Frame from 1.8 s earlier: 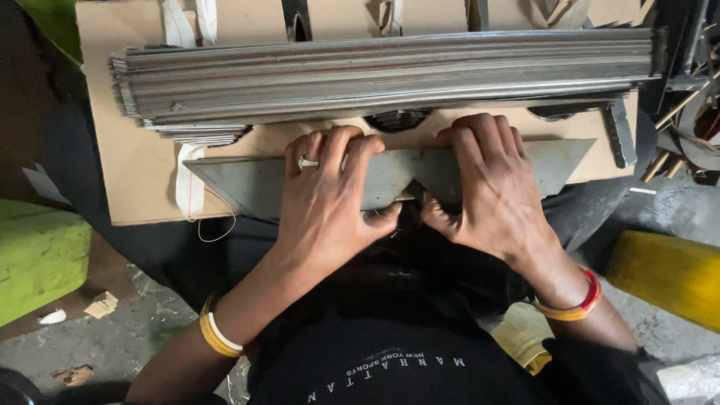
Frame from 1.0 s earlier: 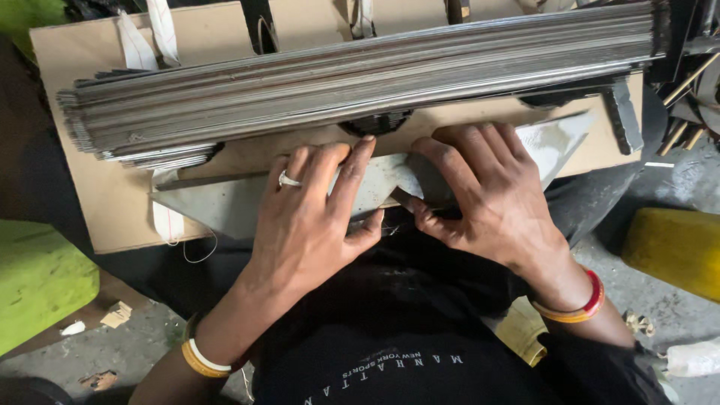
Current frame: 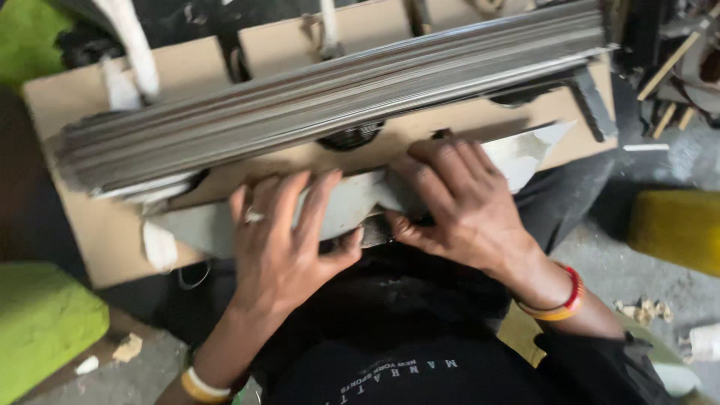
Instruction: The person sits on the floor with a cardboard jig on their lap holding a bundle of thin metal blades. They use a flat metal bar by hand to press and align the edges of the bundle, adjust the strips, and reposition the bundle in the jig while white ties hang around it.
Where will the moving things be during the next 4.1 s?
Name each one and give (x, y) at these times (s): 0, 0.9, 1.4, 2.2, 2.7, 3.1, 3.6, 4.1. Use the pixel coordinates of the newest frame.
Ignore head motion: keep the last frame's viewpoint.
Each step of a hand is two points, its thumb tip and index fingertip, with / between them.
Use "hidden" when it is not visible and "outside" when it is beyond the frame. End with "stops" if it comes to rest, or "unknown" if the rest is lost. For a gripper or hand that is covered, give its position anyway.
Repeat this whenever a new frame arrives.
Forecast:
grey notched metal strip: (366, 194) (348, 201) (378, 158) (378, 135) (369, 147) (398, 147) (351, 129) (350, 112)
left hand: (354, 231)/(327, 178) (295, 230)/(307, 204) (336, 170)/(344, 135) (354, 147)/(365, 123) (335, 160)/(345, 121) (357, 165)/(378, 129) (331, 136)/(326, 137) (326, 121)/(327, 126)
right hand: (393, 216)/(401, 161) (515, 151)/(494, 137) (619, 57)/(621, 71) (663, 59)/(645, 59) (641, 66)/(626, 66) (653, 64)/(645, 56) (615, 82)/(600, 68) (625, 88)/(604, 71)

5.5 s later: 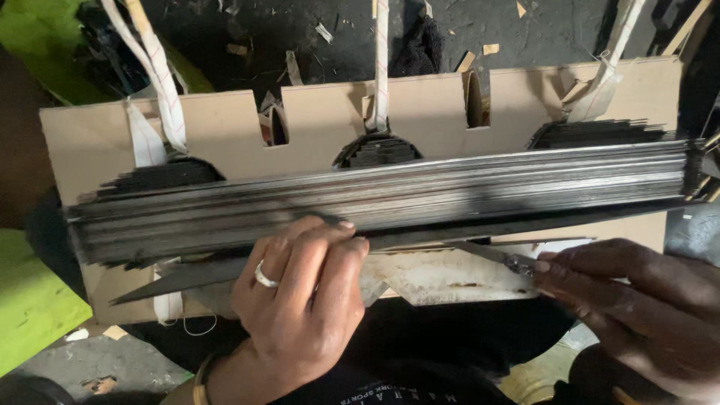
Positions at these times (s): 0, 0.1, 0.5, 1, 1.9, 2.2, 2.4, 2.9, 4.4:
small knife with dark flat handle: (509, 260) (512, 259) (490, 251) hidden hidden hidden hidden (640, 220) (640, 220)
grey notched metal strip: (388, 239) (383, 239) (384, 228) (383, 197) (383, 192) (383, 198) (384, 201) hidden hidden
rust-spotted notched metal strip: (388, 272) (388, 272) (388, 272) (388, 272) (388, 272) (388, 272) (388, 272) (388, 272) (368, 244)
left hand: (347, 231)/(354, 240) (348, 232)/(357, 237) (352, 227)/(359, 229) (357, 207)/(365, 202) (230, 221)/(231, 230) (219, 221)/(229, 232) (219, 225)/(228, 234) (308, 265)/(289, 244) (131, 234)/(119, 246)
right hand: (567, 296)/(552, 278) (558, 291)/(542, 265) (566, 319)/(536, 278) outside (595, 178)/(599, 191) (583, 186)/(580, 197) (574, 185)/(577, 199) (494, 237)/(505, 236) (440, 231)/(437, 224)

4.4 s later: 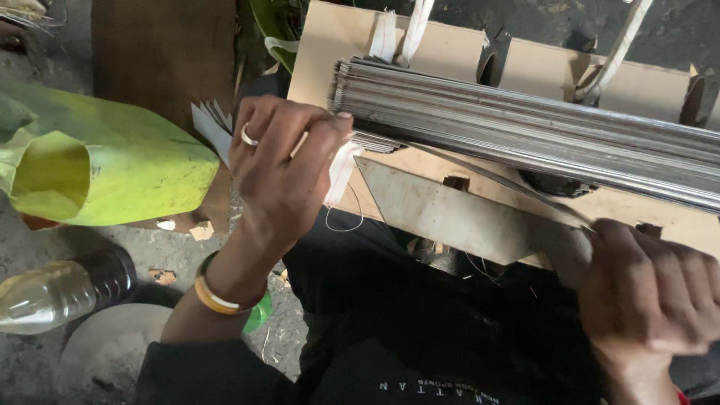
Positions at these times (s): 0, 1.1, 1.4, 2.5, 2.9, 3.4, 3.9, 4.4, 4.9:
small knife with dark flat handle: outside outside outside outside outside outside (712, 289) (682, 279) (713, 291)
rust-spotted notched metal strip: (551, 205) (558, 178) (569, 178) (595, 187) (601, 184) (592, 189) (598, 191) stops
left hand: (349, 123)/(342, 127) (330, 142)/(331, 145) (413, 153)/(402, 138) (569, 171)/(563, 174) (554, 169)/(560, 173) (541, 177)/(550, 180) (546, 184)/(561, 187) (538, 192)/(559, 194) (561, 183)/(562, 186)
right hand: (597, 233)/(599, 224) (647, 207)/(673, 216) (645, 194)/(668, 211) (641, 198)/(657, 206) outside outside outside outside outside

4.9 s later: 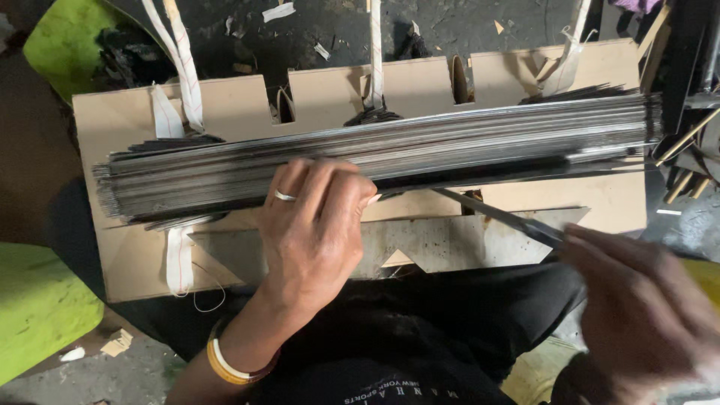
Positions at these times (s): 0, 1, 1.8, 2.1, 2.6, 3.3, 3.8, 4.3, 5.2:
small knife with dark flat handle: (523, 225) (475, 209) (589, 171) (615, 163) hidden hidden (613, 181) stops
rust-spotted notched metal strip: (385, 187) (365, 182) (385, 172) (374, 169) (375, 167) (380, 176) hidden hidden hidden
dull grey notched metal strip: (395, 236) (395, 236) (395, 236) (395, 236) (395, 236) (395, 236) (395, 236) (385, 252) (447, 187)
left hand: (369, 187)/(364, 193) (370, 181)/(373, 169) (356, 182)/(366, 173) (214, 199)/(214, 198) (201, 190)/(211, 200) (214, 206)/(227, 203) (362, 245)/(331, 202) (350, 256)/(360, 237) (384, 198)/(385, 170)
right hand: (577, 249)/(576, 248) (539, 252)/(504, 220) outside (623, 184)/(622, 182) (515, 149)/(522, 154) (533, 159)/(532, 161) (438, 240)/(453, 194) (423, 248)/(432, 231) (643, 166)/(642, 159)

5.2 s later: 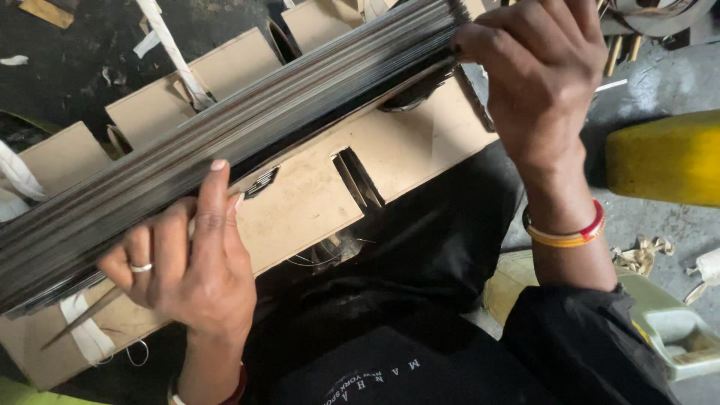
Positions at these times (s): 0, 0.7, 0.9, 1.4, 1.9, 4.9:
dull grey notched metal strip: (287, 155) (275, 153) (243, 167) (252, 160) (241, 165) hidden
left hand: (241, 189)/(221, 162) (236, 186)/(229, 156) (217, 180)/(198, 184) (218, 173)/(209, 194) (127, 225)/(119, 226) (101, 382)/(76, 395)
right hand: (485, 54)/(475, 48) (491, 50)/(475, 24) (479, 51)/(465, 39) (506, 49)/(497, 57) (462, 55)/(471, 65) unknown

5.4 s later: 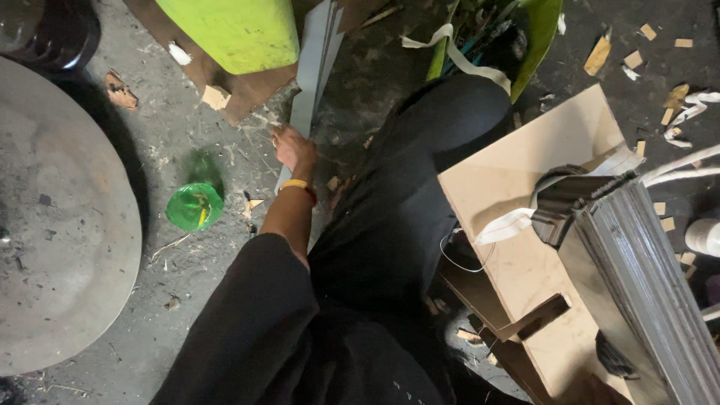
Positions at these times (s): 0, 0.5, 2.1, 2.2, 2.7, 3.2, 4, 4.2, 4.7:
bunch of blue-grey metal strips: (302, 118) (311, 111) outside outside outside (534, 384) (552, 392) stops
left hand: (310, 127)/(277, 105) (324, 134)/(301, 119) outside outside (457, 396)/(526, 382) (481, 359)/(541, 344) (518, 397)/(565, 367) (529, 402)/(574, 370) (518, 402)/(569, 368)

